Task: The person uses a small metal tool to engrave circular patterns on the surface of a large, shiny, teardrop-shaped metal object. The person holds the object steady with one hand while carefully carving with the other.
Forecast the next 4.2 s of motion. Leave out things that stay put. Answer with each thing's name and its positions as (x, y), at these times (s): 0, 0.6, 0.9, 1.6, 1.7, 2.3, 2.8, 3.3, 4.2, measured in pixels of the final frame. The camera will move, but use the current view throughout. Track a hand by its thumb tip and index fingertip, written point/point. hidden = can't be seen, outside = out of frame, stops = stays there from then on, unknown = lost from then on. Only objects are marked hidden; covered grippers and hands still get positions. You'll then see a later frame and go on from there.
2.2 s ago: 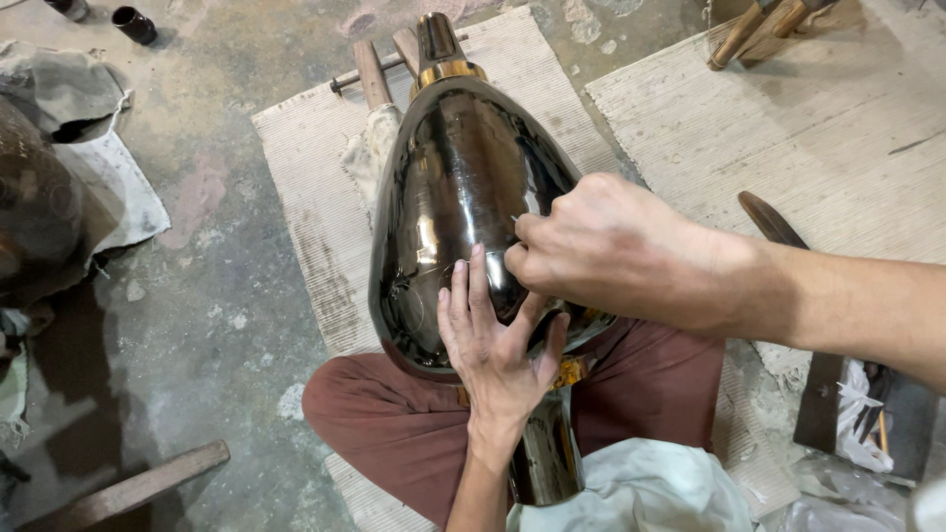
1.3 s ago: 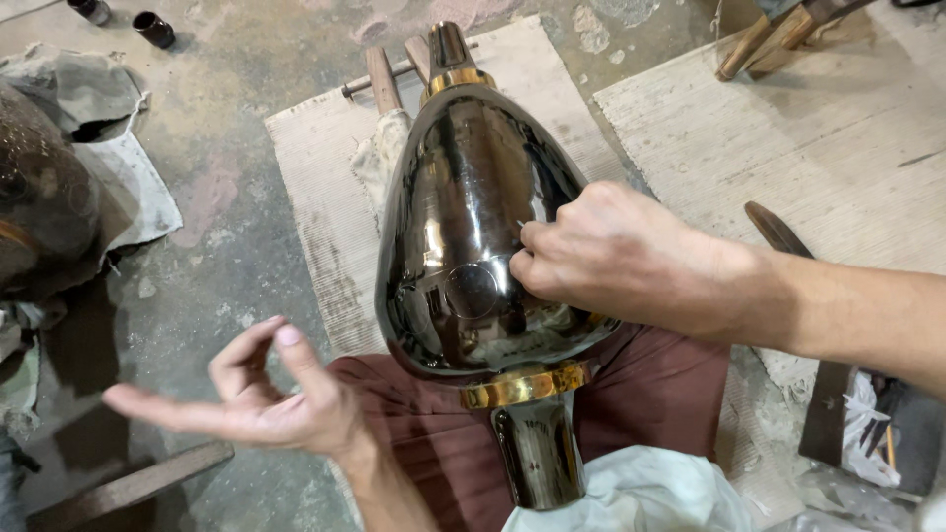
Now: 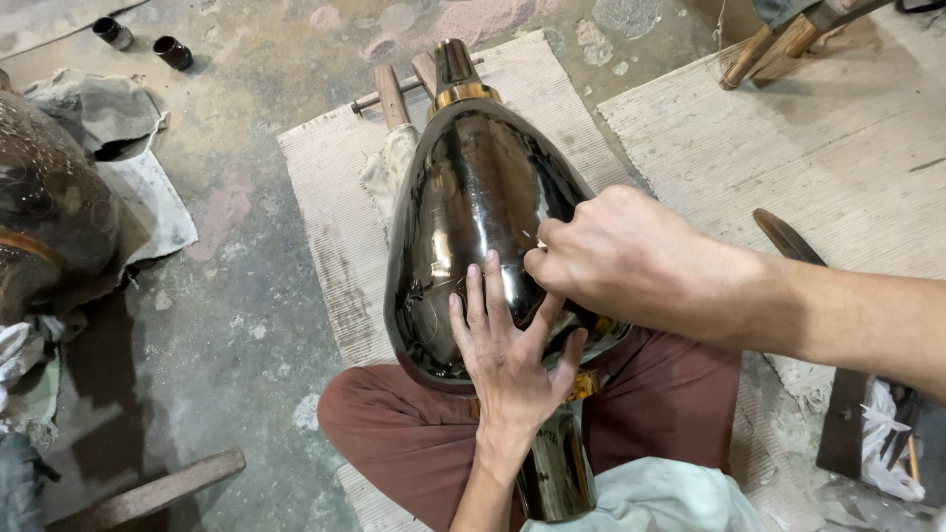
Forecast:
small dark metal divider compass: (532, 238) (538, 238) (537, 238) hidden hidden hidden hidden hidden (581, 247)
left hand: (578, 332)/(561, 285) (577, 333)/(560, 287) (578, 331)/(560, 289) (576, 336)/(553, 297) (574, 337)/(552, 297) (569, 340)/(537, 295) (570, 341)/(540, 293) (577, 334)/(518, 312) (581, 337)/(562, 288)
right hand: (561, 271)/(559, 255) (568, 258)/(580, 255) (569, 251)/(586, 252) (550, 304)/(561, 267) (552, 298)/(554, 270) (594, 287)/(615, 279) (587, 287)/(596, 282) (563, 268)/(587, 249) (593, 282)/(586, 238)

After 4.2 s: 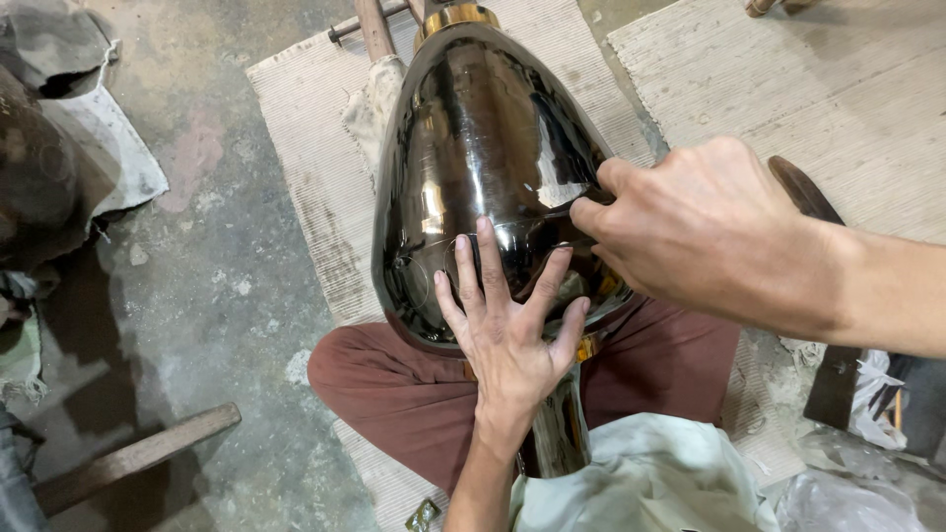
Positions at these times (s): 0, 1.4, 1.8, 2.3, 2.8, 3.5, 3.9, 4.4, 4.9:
small dark metal divider compass: (588, 204) hidden hidden (586, 214) (571, 212) hidden hidden hidden hidden
left hand: (584, 301)/(566, 249) (544, 319)/(526, 298) (543, 317)/(529, 296) (577, 297)/(562, 253) (576, 297)/(562, 254) (559, 300)/(514, 284) (556, 303)/(499, 254) (562, 300)/(543, 246) (559, 304)/(540, 251)
right hand: (601, 244)/(594, 194) (567, 229)/(611, 201) (575, 228)/(615, 208) (614, 234)/(614, 194) (619, 218)/(605, 180) (563, 259)/(595, 214) (593, 226)/(588, 204) (600, 230)/(625, 211) (606, 224)/(635, 208)

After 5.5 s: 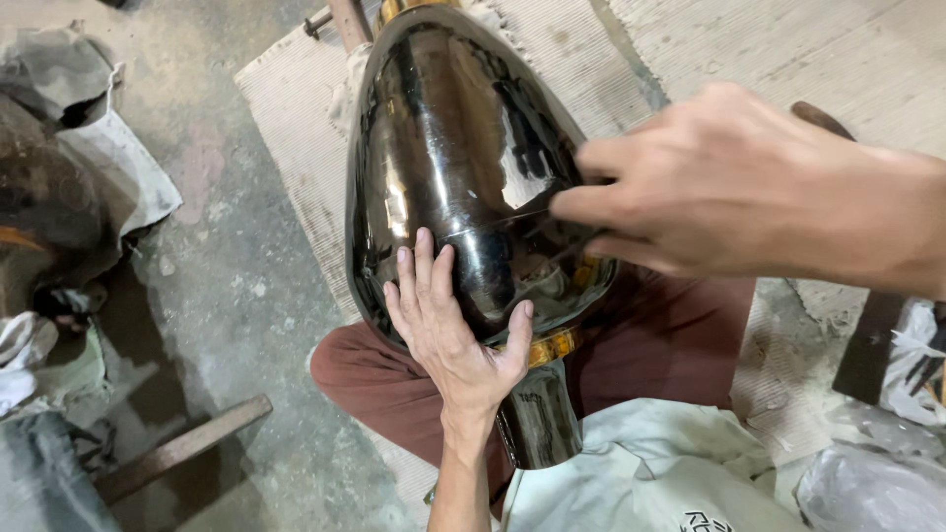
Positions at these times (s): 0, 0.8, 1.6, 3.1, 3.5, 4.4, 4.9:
small dark metal divider compass: (594, 217) (645, 223) (638, 220) (554, 229) (628, 192) (628, 143) (669, 188)
left hand: (524, 301)/(443, 248) (594, 294)/(576, 236) (593, 291)/(577, 240) (563, 298)/(496, 271) (455, 306)/(376, 281) (334, 248)/(378, 227) (449, 286)/(414, 269)
right hand: (615, 236)/(571, 192) (645, 256)/(632, 200) (639, 248)/(621, 198) (602, 221)/(617, 224) (632, 217)/(634, 177) (587, 102)/(592, 119) (625, 192)/(616, 175)

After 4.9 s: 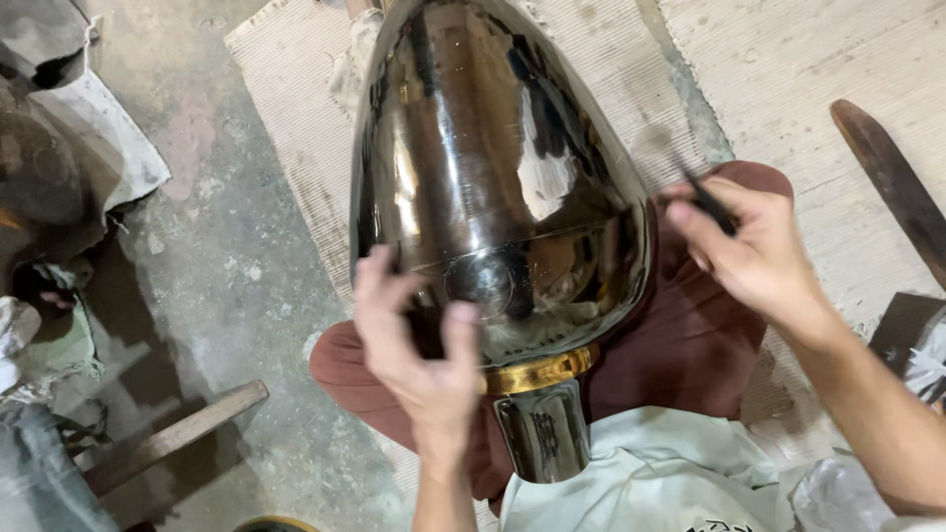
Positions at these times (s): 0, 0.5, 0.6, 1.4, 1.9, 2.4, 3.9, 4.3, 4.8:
small dark metal divider compass: (709, 204) (672, 266) (673, 266) (658, 266) (652, 263) (573, 267) (623, 256) (601, 253) hidden
left hand: (465, 303)/(426, 281) (601, 321)/(589, 261) (600, 321)/(588, 260) (602, 321)/(592, 260) (602, 320)/(592, 260) (578, 318)/(567, 289) (602, 318)/(583, 260) (592, 317)/(570, 274) (542, 324)/(522, 317)
right hand: (660, 205)/(650, 184) (677, 298)/(672, 242) (679, 301)/(663, 239) (666, 304)/(654, 245) (669, 301)/(652, 240) (640, 271)/(612, 250) (643, 291)/(625, 232) (646, 272)/(614, 223) (641, 243)/(621, 227)

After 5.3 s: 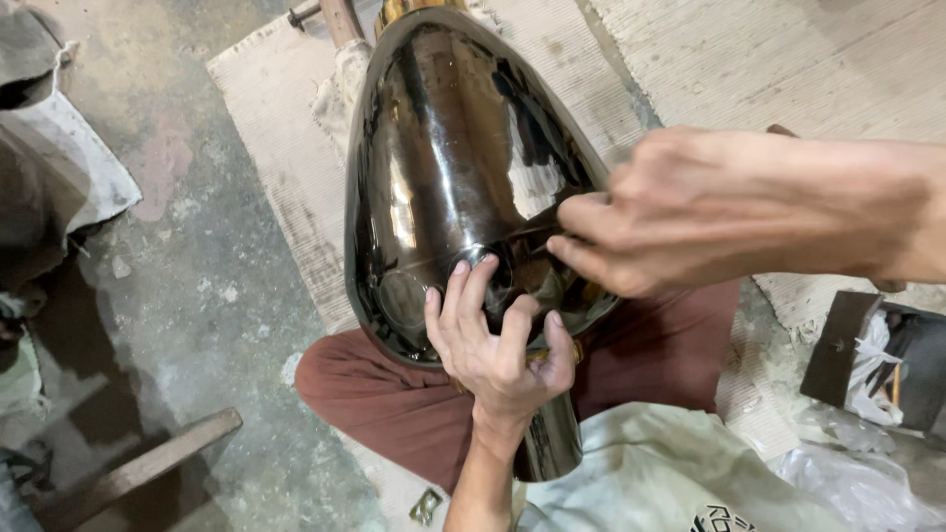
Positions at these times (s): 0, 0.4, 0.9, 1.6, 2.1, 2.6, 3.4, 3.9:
small dark metal divider compass: hidden hidden hidden (612, 247) (610, 247) (594, 253) (570, 261) (607, 259)
left hand: (550, 311)/(531, 304) (550, 313)/(537, 318) (557, 310)/(538, 329) (604, 322)/(575, 253) (600, 320)/(573, 256) (534, 332)/(525, 326) (555, 307)/(527, 282) (571, 253)/(569, 239)
right hand: (641, 233)/(649, 206) (606, 261)/(630, 221) (645, 219)/(589, 212) (649, 272)/(583, 223) (634, 276)/(583, 224) (609, 271)/(615, 247) (639, 275)/(645, 269) (575, 242)/(615, 231)

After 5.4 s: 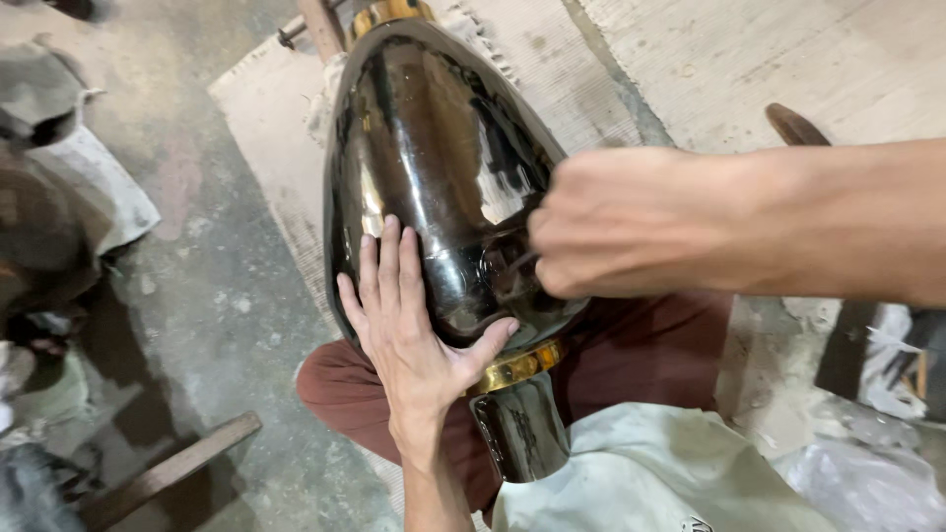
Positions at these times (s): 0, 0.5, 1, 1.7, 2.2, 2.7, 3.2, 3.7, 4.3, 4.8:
large shiny teardrop-shaped metal vase: (448, 199) (474, 191) (486, 181) (490, 179) (495, 187) (495, 185) (487, 186) (482, 184) (478, 200) (471, 203)
small dark metal divider compass: (525, 259) (651, 247) (643, 236) (613, 239) (594, 236) (579, 251) (575, 247) (557, 241) (589, 253) (651, 250)
left hand: (515, 321)/(403, 229) (584, 271)/(475, 202) (578, 255)/(465, 198) (574, 253)/(464, 197) (549, 278)/(472, 194) (536, 286)/(457, 203) (539, 281)/(455, 207) (531, 290)/(455, 209) (531, 291)/(465, 207) (600, 251)/(595, 228)
right hand: (595, 247)/(596, 224) (646, 264)/(639, 220) (652, 270)/(635, 216) (632, 259)/(608, 219) (619, 228)/(637, 231) (644, 247)/(647, 253) (621, 238)/(625, 228) (610, 214)/(609, 209) (602, 259)/(635, 271) (611, 233)/(636, 252)

